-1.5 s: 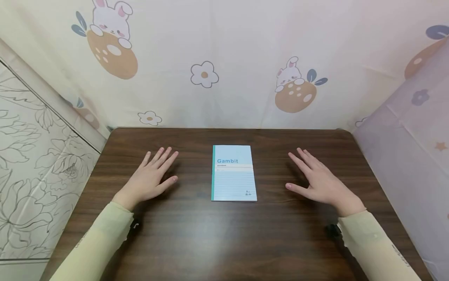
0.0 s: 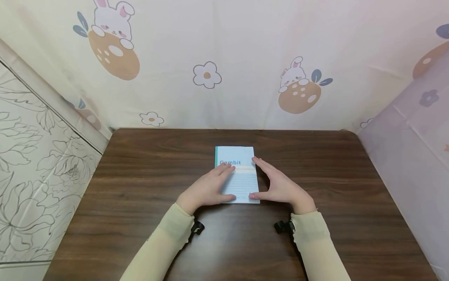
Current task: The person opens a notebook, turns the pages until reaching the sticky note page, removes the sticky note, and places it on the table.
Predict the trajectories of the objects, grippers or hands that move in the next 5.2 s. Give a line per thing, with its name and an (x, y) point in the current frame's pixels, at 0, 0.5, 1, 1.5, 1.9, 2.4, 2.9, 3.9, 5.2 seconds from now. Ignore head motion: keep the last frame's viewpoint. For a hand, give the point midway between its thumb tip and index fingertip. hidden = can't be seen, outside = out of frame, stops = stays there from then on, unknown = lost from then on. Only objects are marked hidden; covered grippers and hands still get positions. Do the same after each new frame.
light blue Gambit notebook: (236, 174) (236, 174) (236, 174) (236, 174) (233, 171) (234, 172) (234, 171) (232, 171) (212, 171)
left hand: (241, 183) (240, 190) (237, 189) (235, 187) (235, 189) (235, 190) (234, 188) (236, 175) (179, 180)

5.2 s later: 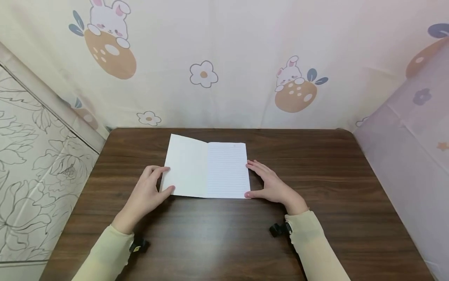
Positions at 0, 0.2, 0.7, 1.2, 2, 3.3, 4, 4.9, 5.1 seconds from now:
left hand: (176, 179) (176, 182) (177, 187) (185, 185) (229, 180) (237, 190) (233, 187) (223, 169) (215, 164)

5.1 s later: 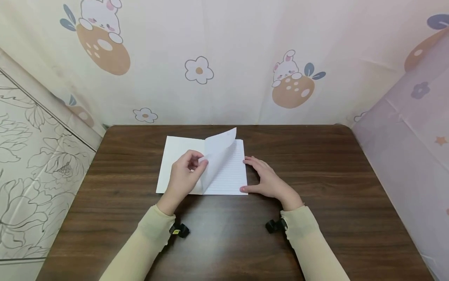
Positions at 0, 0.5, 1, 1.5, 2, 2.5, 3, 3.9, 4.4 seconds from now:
left hand: (211, 161) (199, 161) (182, 165) (169, 178) (166, 185) (168, 187) (167, 189) (198, 176) (222, 177)

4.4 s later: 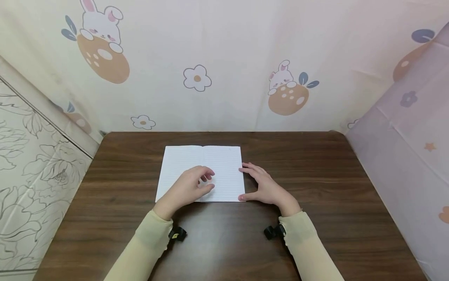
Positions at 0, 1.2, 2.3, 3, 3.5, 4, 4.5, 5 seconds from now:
left hand: (219, 182) (228, 194) (226, 187) (223, 185) (224, 179) (220, 173) (217, 171) (214, 168)

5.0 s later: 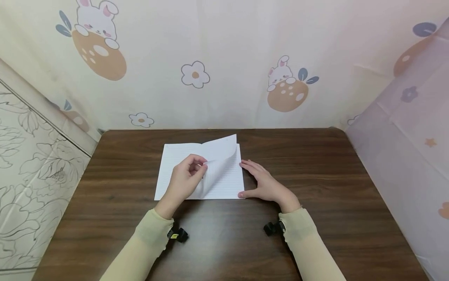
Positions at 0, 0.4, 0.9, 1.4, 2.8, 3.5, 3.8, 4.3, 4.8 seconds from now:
left hand: (213, 166) (203, 166) (182, 170) (170, 177) (163, 187) (164, 192) (164, 193) (164, 193) (189, 181)

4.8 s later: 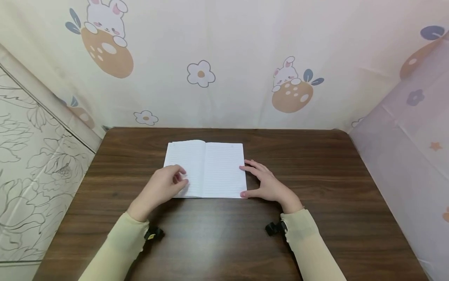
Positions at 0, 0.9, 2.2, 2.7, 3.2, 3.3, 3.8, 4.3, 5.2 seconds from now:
left hand: (192, 180) (234, 189) (231, 185) (227, 176) (226, 170) (226, 170) (224, 170) (214, 169) (178, 172)

